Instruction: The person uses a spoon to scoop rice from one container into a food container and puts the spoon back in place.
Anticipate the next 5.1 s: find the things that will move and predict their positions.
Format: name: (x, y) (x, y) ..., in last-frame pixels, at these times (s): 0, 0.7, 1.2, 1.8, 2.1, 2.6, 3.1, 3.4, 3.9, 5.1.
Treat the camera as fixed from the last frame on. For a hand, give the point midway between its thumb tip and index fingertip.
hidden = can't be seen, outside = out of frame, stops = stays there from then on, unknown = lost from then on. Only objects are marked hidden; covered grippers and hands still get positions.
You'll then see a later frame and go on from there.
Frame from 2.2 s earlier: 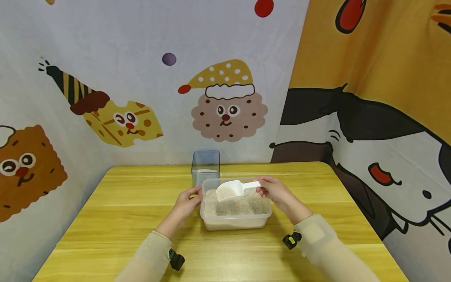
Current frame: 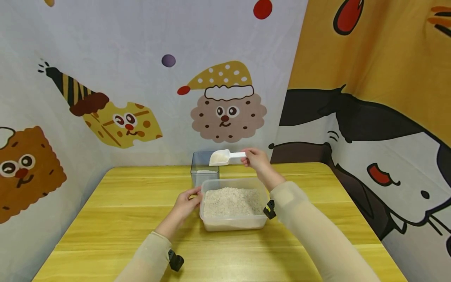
white plastic scoop: (224, 157) (219, 157) (218, 157) (227, 158) (231, 160) (239, 165) (241, 177) (241, 186) (240, 191) (238, 204)
right hand: (245, 151) (232, 150) (228, 152) (248, 153) (254, 158) (264, 166) (265, 177) (264, 182) (258, 187) (252, 196)

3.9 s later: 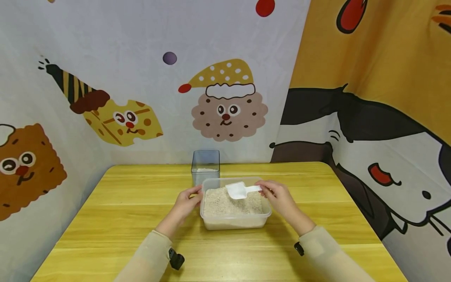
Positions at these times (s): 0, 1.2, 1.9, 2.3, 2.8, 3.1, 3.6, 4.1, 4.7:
white plastic scoop: (240, 190) (239, 203) (236, 205) (234, 204) (233, 196) (234, 192) (237, 186) (238, 177) (234, 162)
right hand: (259, 187) (253, 195) (252, 197) (252, 195) (256, 189) (258, 187) (262, 183) (264, 175) (258, 160)

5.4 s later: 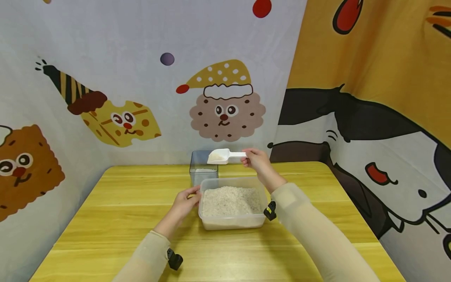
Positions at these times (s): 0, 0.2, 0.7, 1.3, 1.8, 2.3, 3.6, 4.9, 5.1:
white plastic scoop: (223, 156) (223, 156) (220, 155) (215, 155) (220, 154) (226, 157) (245, 175) (246, 190) (245, 192)
right hand: (245, 151) (243, 149) (235, 147) (224, 152) (238, 148) (249, 155) (270, 175) (260, 191) (259, 193)

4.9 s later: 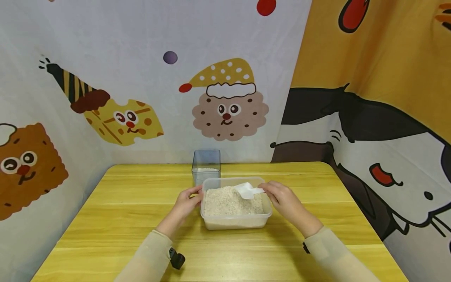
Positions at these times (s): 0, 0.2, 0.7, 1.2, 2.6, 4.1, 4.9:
white plastic scoop: (248, 190) (247, 192) (249, 200) (249, 204) (241, 205) (236, 195) (237, 180)
right hand: (263, 191) (261, 193) (261, 197) (261, 197) (255, 195) (259, 188) (262, 178)

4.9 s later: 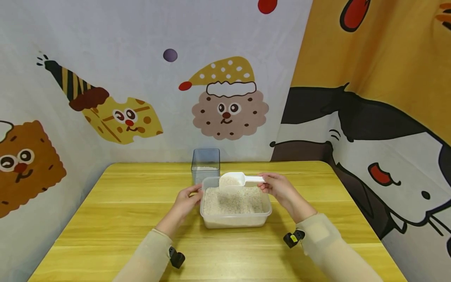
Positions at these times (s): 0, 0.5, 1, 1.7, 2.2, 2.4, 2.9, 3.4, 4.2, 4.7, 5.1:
white plastic scoop: (237, 179) (233, 167) (228, 158) (225, 154) (224, 155) (223, 155) (219, 153) (220, 153) (231, 154) (235, 160) (239, 167)
right hand: (261, 177) (257, 164) (251, 154) (245, 148) (242, 148) (239, 147) (230, 151) (234, 148) (254, 151) (259, 158) (264, 166)

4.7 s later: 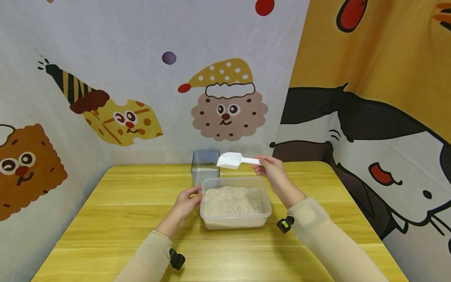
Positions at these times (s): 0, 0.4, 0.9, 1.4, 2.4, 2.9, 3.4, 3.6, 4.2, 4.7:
white plastic scoop: (234, 161) (239, 168) (240, 180) (236, 189) (227, 197) (226, 202) (222, 205) (222, 205) (226, 198) (231, 192)
right hand: (258, 159) (263, 167) (265, 177) (256, 183) (243, 192) (241, 195) (240, 196) (241, 196) (248, 188) (254, 185)

